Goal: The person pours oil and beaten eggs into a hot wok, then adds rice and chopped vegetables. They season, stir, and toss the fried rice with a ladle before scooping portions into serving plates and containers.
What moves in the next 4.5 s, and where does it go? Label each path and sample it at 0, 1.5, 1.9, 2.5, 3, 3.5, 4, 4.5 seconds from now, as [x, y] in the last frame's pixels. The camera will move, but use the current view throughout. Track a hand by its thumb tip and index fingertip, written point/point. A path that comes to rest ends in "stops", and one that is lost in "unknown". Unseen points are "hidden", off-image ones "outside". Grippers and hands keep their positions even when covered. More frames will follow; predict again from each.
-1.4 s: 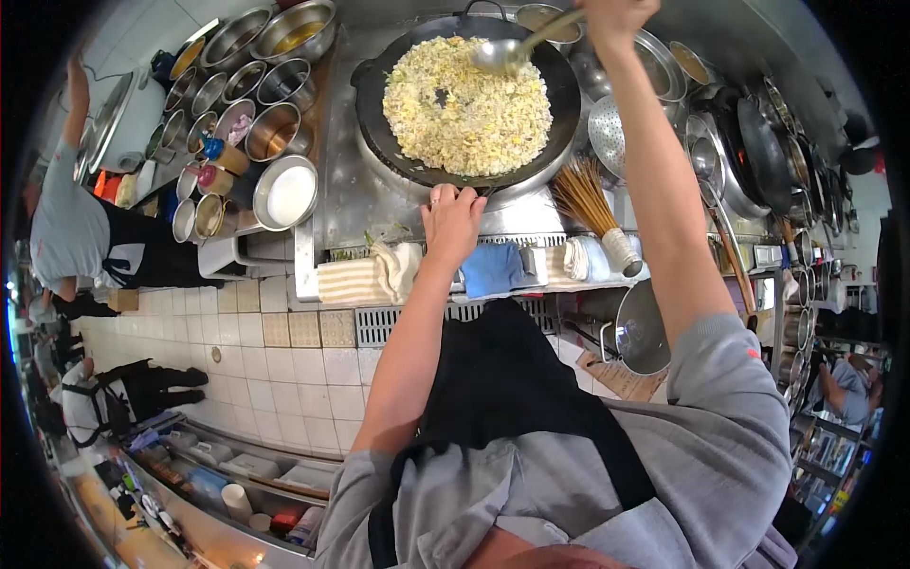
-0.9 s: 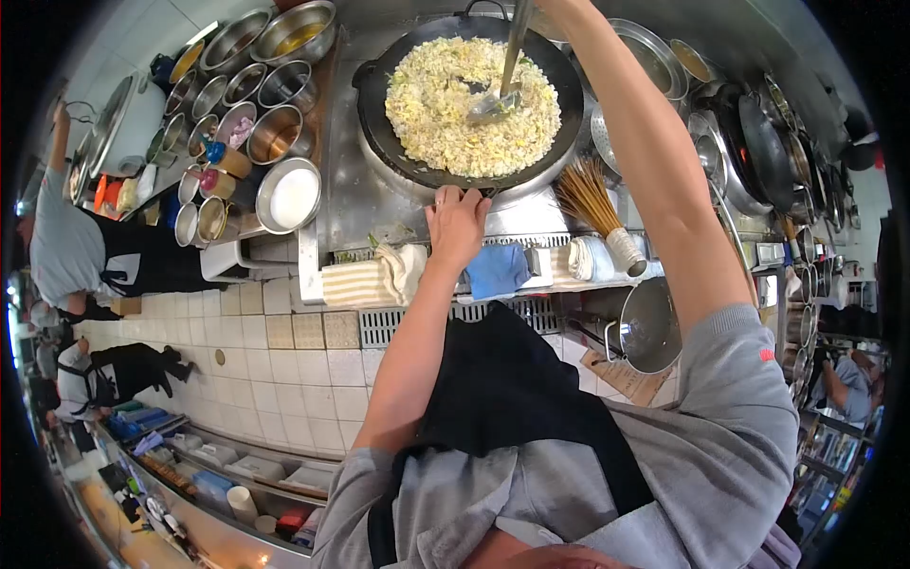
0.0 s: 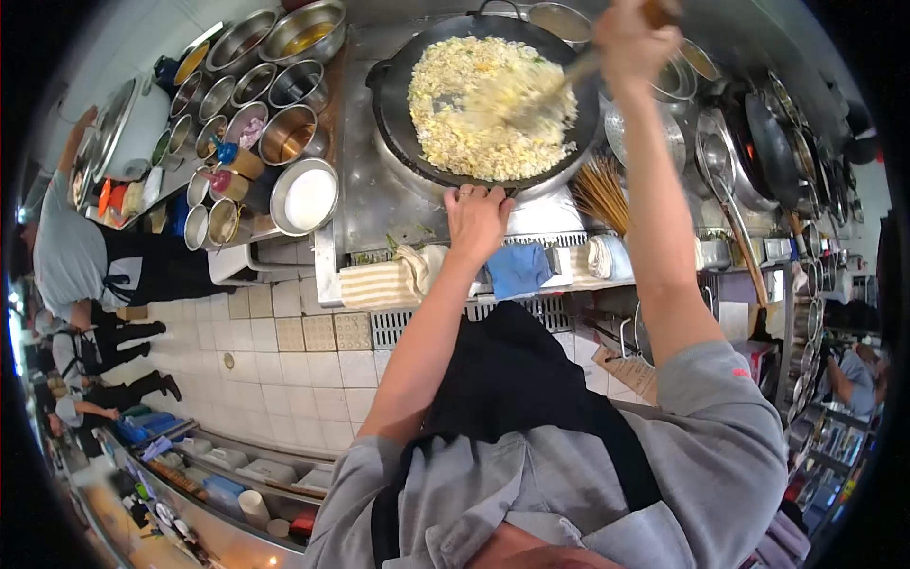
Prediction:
black wok of fried rice: [489, 102] hidden [497, 171] [483, 112] [493, 105] stops
long metal ladle with wooden grip: [566, 81] hidden [586, 94] [591, 48] [569, 72] [592, 75] [603, 79] [606, 56]

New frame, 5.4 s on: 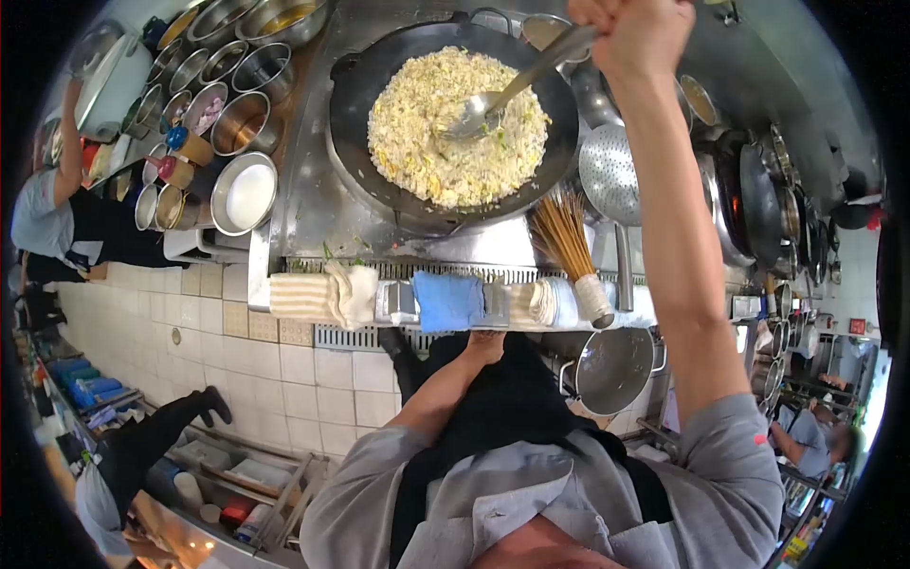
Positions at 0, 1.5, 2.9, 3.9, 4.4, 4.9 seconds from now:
black wok of fried rice: [455, 119] [455, 119] [451, 140] [422, 210] [421, 193] [440, 117]
long metal ladle with wooden grip: [526, 78] [479, 99] [528, 133] [535, 121] [525, 133] [514, 87]
left hand: [501, 345]/[508, 315] [498, 359]/[500, 332] [468, 287]/[443, 300] [444, 373]/[421, 378] [447, 312]/[417, 319] [435, 245]/[417, 249]
right hand: outside [606, 11]/[598, 32] [699, 22]/[689, 42] unknown

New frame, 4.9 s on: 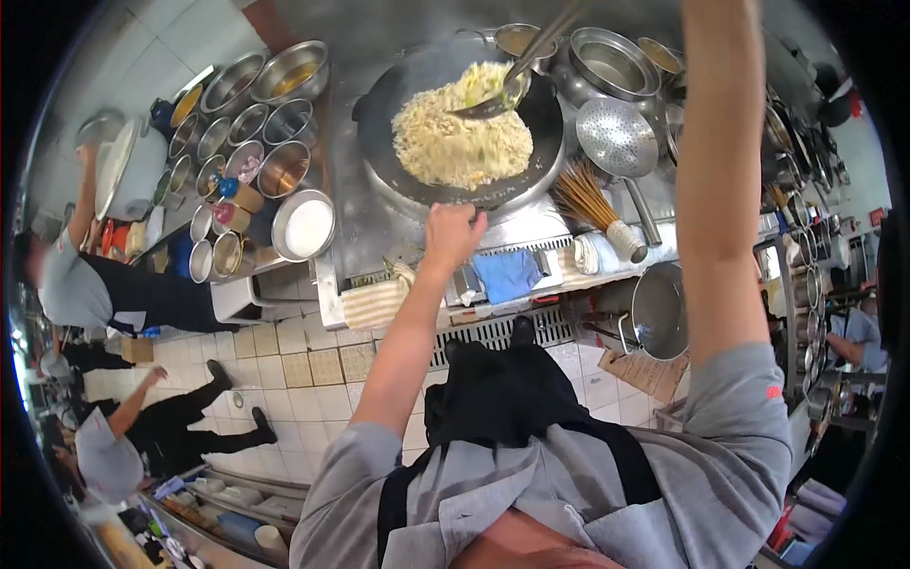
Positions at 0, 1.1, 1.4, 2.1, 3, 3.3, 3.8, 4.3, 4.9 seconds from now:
long metal ladle with wooden grip: [529, 54] [545, 89] [533, 84] [544, 76] [503, 80] [485, 84] [438, 69] [442, 88] [486, 86]
left hand: [487, 217]/[473, 224] [509, 354]/[500, 348] [527, 347]/[521, 343] [564, 326]/[556, 296] [542, 304]/[530, 285] [483, 214]/[473, 202] [478, 211]/[471, 210] stops

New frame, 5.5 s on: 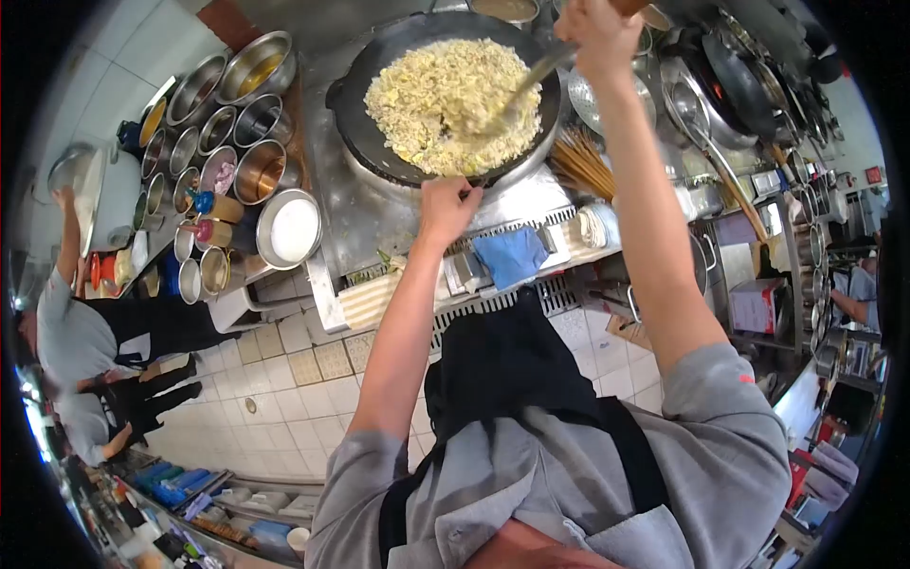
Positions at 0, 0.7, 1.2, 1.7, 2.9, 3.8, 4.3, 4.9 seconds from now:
long metal ladle with wooden grip: [532, 78] hidden hidden [542, 11] [591, 80] [514, 53] [420, 49] [374, 69]

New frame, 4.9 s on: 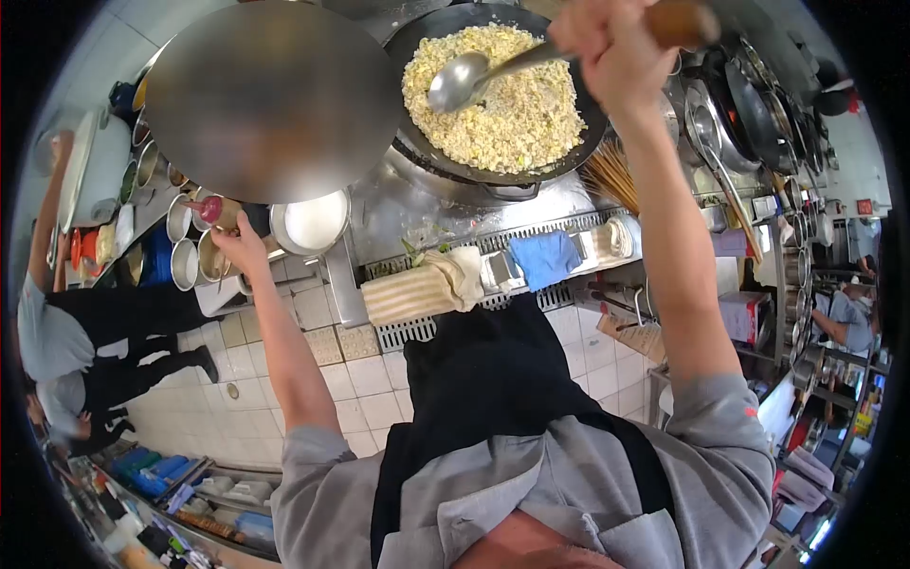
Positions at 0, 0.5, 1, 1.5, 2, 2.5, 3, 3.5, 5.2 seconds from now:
black wok of fried rice: [495, 95] [495, 95] [495, 95] [495, 95] [495, 95] [495, 95] [495, 95] [495, 95] [510, 138]
long metal ladle with wooden grip: [520, 61] [552, 64] [682, 110] [707, 141] [674, 78] [612, 70] [548, 70] [586, 75] [613, 112]
squeeze bottle with pink cap: [232, 215] [232, 219] [248, 206] [513, 118] [513, 158] [423, 161] [330, 172] [220, 205] [257, 208]
left hand: [240, 213]/[218, 219] [247, 209]/[226, 222] [285, 211]/[231, 209] [470, 147]/[470, 113] [458, 177]/[453, 133] unknown
right hand: outside/[587, 11] [674, 13]/[662, 18] [734, 35]/[737, 56] [728, 93]/[734, 114] [720, 7]/[714, 24] unknown

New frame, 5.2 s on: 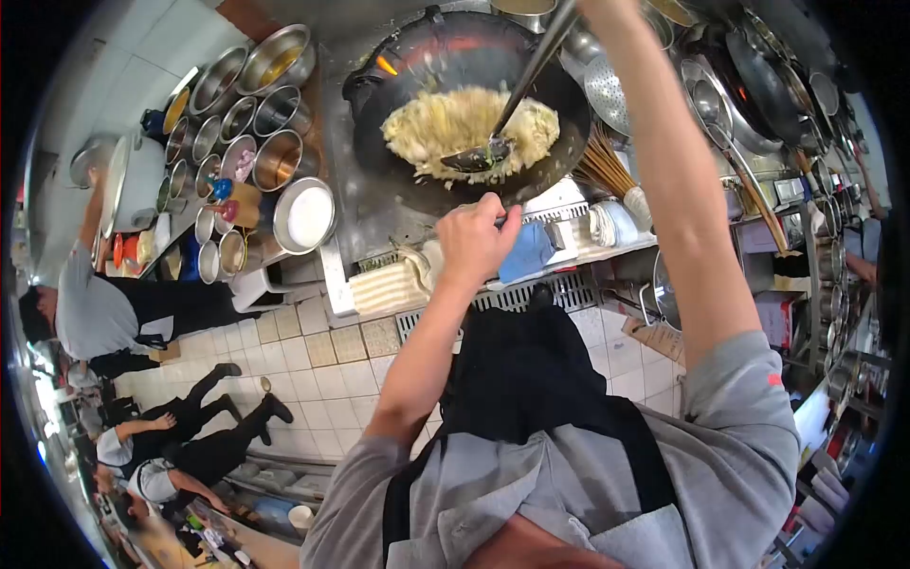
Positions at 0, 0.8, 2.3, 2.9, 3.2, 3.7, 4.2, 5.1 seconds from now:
black wok of fried rice: [471, 134] [465, 107] [462, 93] [461, 94] [459, 92] [461, 92] [463, 93] [462, 101]
long metal ladle with wooden grip: [523, 85] [517, 23] [536, 78] [508, 57] [461, 30] [459, 44] [404, 16] [509, 81]
left hand: [518, 225]/[500, 235] [509, 204]/[492, 209] [491, 186]/[481, 188] [493, 187]/[484, 189] [494, 184]/[484, 186] [491, 191]/[481, 192] [489, 187]/[479, 189] [497, 200]/[481, 208]

